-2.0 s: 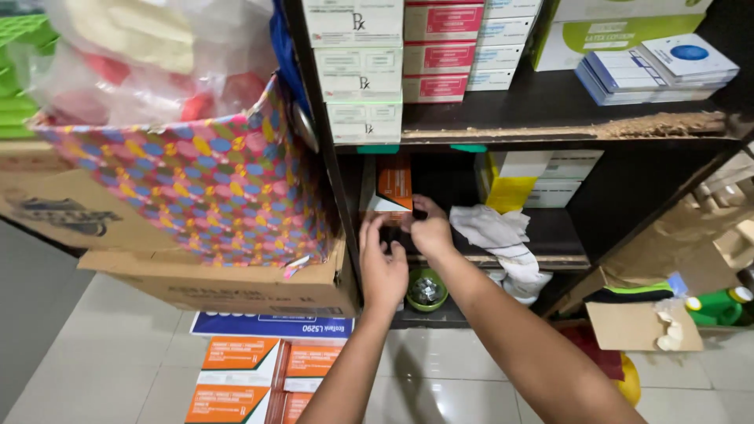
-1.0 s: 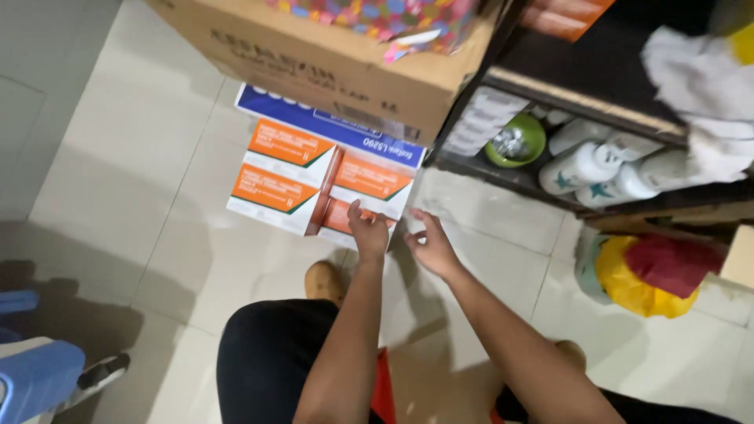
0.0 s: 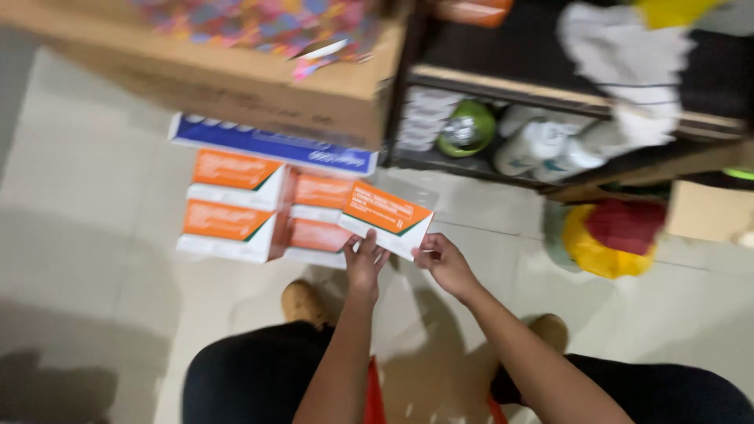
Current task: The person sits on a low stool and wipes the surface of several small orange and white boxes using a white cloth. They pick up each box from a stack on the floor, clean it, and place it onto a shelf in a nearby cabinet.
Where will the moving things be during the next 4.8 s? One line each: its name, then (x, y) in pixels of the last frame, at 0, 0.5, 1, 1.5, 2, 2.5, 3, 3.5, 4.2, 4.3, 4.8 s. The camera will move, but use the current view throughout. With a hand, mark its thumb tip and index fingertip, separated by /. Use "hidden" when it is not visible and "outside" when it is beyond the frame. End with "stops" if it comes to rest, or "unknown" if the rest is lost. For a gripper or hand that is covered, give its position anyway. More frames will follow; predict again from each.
white cloth: (624, 65) (589, 37) (549, 220) (500, 245) (486, 231) (458, 262) (499, 291) (493, 228) (509, 250) (509, 247) (489, 242)
orange and white box: (385, 219) (495, 260) (375, 228) (323, 206) (330, 209) (385, 320) stops
left hand: (371, 229)/(360, 235) (425, 238)/(427, 232) (345, 222)/(343, 219) (309, 223)/(298, 230) (338, 231)/(326, 230) (459, 261)/(470, 229) (519, 303)/(521, 270) (405, 190)/(396, 172) (433, 243)/(430, 222) (433, 228)/(428, 226) (407, 190)/(412, 187)
right hand: (416, 252)/(421, 239) (585, 60)/outside (572, 215)/(580, 198) (521, 243)/(533, 217) (508, 235)/(522, 205) (509, 259)/(497, 229) (541, 279)/(534, 257) (600, 261)/(621, 236) (628, 258)/(631, 239) (624, 259)/(627, 239) (613, 256)/(609, 244)

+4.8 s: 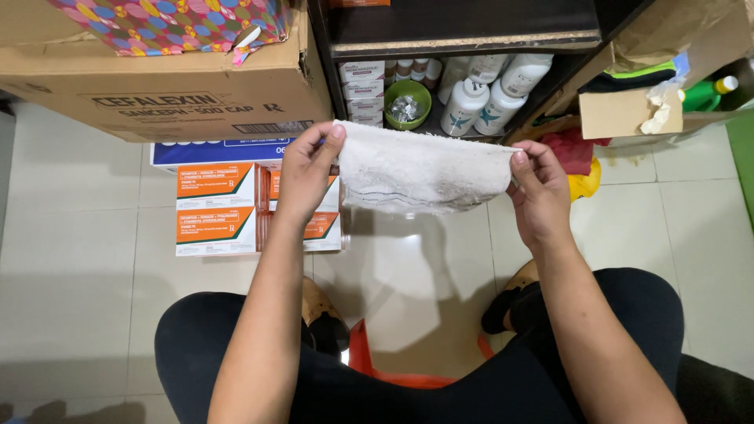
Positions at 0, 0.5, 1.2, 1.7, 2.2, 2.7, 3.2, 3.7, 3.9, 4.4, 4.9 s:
white cloth: (422, 168) (432, 178) (430, 190) (419, 182) (415, 178) (391, 170) (398, 185) (400, 196) (383, 205) (408, 198) (416, 189)
left hand: (337, 129)/(344, 130) (412, 163)/(405, 152) (430, 185)/(422, 167) (393, 170)/(396, 152) (402, 136)/(410, 133) (335, 139)/(338, 143) (358, 171)/(357, 167) (399, 174)/(354, 167) (373, 177)/(335, 179) (391, 186)/(380, 174) (421, 217)/(418, 187)
right hand: (518, 151)/(516, 144) (472, 172)/(477, 167) (435, 194)/(427, 173) (447, 172)/(450, 163) (416, 211)/(419, 200) (430, 158)/(433, 157) (428, 182)/(434, 171) (427, 180)/(435, 170) (393, 201)/(406, 190) (417, 194)/(427, 184) (424, 178)/(424, 186)

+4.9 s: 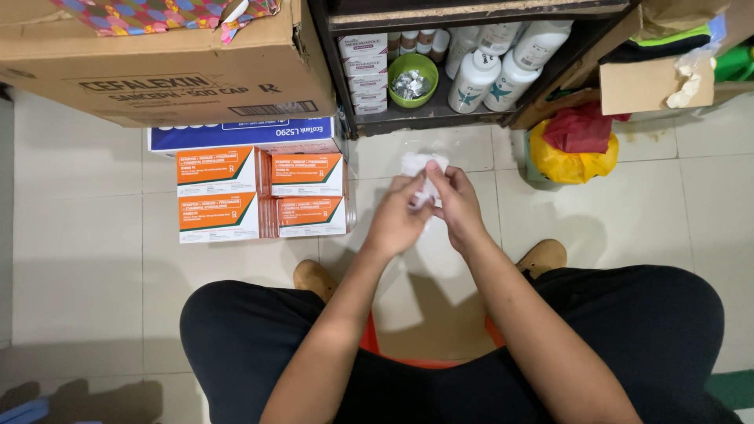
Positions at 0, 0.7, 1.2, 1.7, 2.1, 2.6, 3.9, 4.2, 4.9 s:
white cloth: (423, 174) (413, 191) (411, 196) (428, 191) (430, 177) (415, 209) (384, 236) (414, 187) (372, 236)
orange and white box: (306, 173) (306, 173) (306, 173) (302, 166) (352, 179) (421, 212) (397, 218) (399, 217) (402, 237)
left hand: (428, 205)/(425, 172) (404, 168)/(404, 173) (325, 186)/(311, 208) (310, 187)/(305, 202) (349, 206)/(351, 194) (400, 191)/(413, 186) (376, 203)/(377, 182) (384, 204)/(396, 194) (365, 195)/(398, 191)
right hand: (431, 164)/(431, 171) (435, 164)/(431, 170) (415, 201)/(415, 199) (444, 180)/(407, 178) (428, 180)/(431, 169) (417, 220)/(420, 202) (392, 256)/(381, 223) (409, 210)/(417, 180) (388, 237)/(363, 235)

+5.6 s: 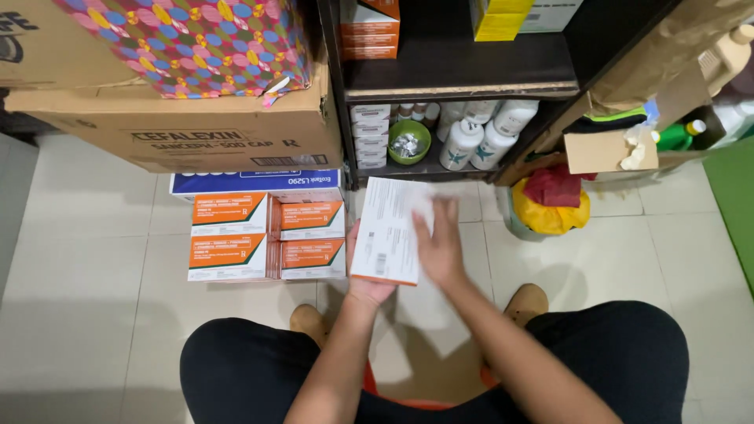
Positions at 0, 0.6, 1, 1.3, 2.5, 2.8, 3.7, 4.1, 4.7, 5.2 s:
white cloth: (423, 212) (418, 235) (461, 193) (457, 182) (502, 55) stops
orange and white box: (391, 231) (375, 220) (421, 225) (430, 227) (385, 145) (405, 136) (418, 42) (374, 6) (369, 9) outside
left hand: (358, 220)/(392, 213) (351, 213)/(383, 207) (437, 259)/(408, 191) (434, 276)/(416, 195) (380, 168)/(351, 147) (393, 162)/(370, 133) (387, 98)/(376, 90) (395, 84)/(350, 58) (390, 141)/(390, 111) (332, 239)/(328, 224)
right hand: (416, 215)/(422, 202) (421, 254)/(416, 230) (456, 187)/(455, 178) (448, 179)/(458, 166) (435, 191)/(429, 173) (444, 191)/(444, 174) (443, 92)/(454, 76) (389, 46)/(406, 33) (390, 46)/(399, 29) (367, 196)/(364, 183)

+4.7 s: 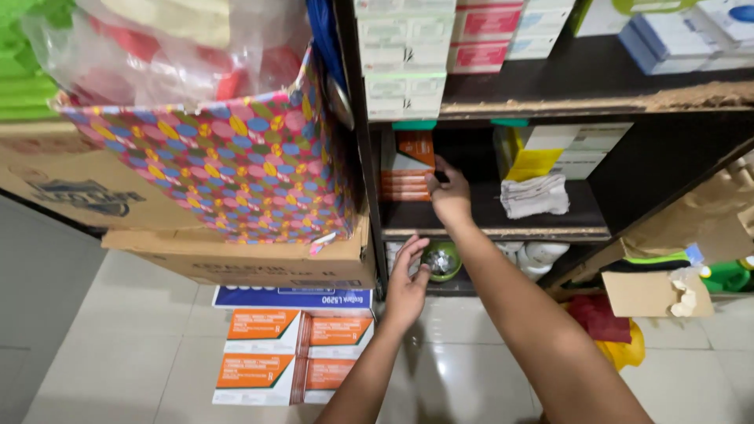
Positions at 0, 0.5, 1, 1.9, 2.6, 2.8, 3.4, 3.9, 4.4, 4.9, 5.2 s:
white cloth: (534, 196) (534, 196) (534, 196) (534, 196) (526, 189) (530, 206) (500, 312) (474, 339) (470, 351) (461, 352) (416, 398)
orange and white box: (339, 337) (339, 337) (339, 337) (400, 324) (465, 341) (462, 338) (476, 390) (456, 393) (461, 370) (458, 398) (463, 355)
left hand: (424, 267)/(425, 240) (361, 348)/(358, 332) (361, 352)/(344, 350) (363, 340)/(365, 351) (419, 337)/(432, 341) (418, 337)/(430, 336) (438, 347)/(465, 349) (417, 347)/(435, 344) (433, 356)/(423, 328) (433, 374)/(438, 350) (421, 352)/(451, 354)
right hand: (425, 174)/(433, 160) (399, 309)/(397, 296) (380, 341)/(400, 324) (438, 339)/(447, 329) (525, 203)/(544, 173) (539, 210)/(545, 215) (497, 327)/(509, 314) (475, 350)/(480, 333) (471, 366)/(482, 346) (460, 366)/(474, 347) (436, 420)/(425, 388)

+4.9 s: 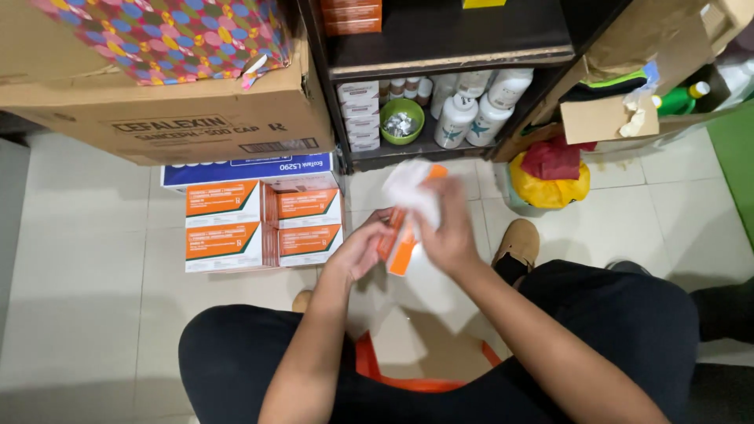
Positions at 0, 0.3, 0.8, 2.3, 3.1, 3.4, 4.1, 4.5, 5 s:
white cloth: (411, 191) (372, 244) (402, 203) (426, 202) (431, 187) (452, 110) (481, 7) stops
orange and white box: (409, 230) (409, 187) (407, 221) (369, 190) (399, 211) (429, 211) (415, 192) (396, 42) outside
left hand: (393, 231)/(396, 210) (377, 210)/(409, 212) (378, 211)/(408, 214) (360, 180)/(363, 178) (398, 250)/(394, 189) (423, 259)/(428, 187) (389, 222)/(414, 161) (380, 114)/(356, 102) (367, 33)/(313, 29)
right hand: (413, 208)/(425, 186) (393, 261)/(381, 237) (402, 210)/(401, 197) (435, 206)/(443, 193) (436, 191)/(434, 178) (457, 128)/(463, 112) (438, 182)/(428, 171) (417, 95)/(424, 59) (364, 8)/outside

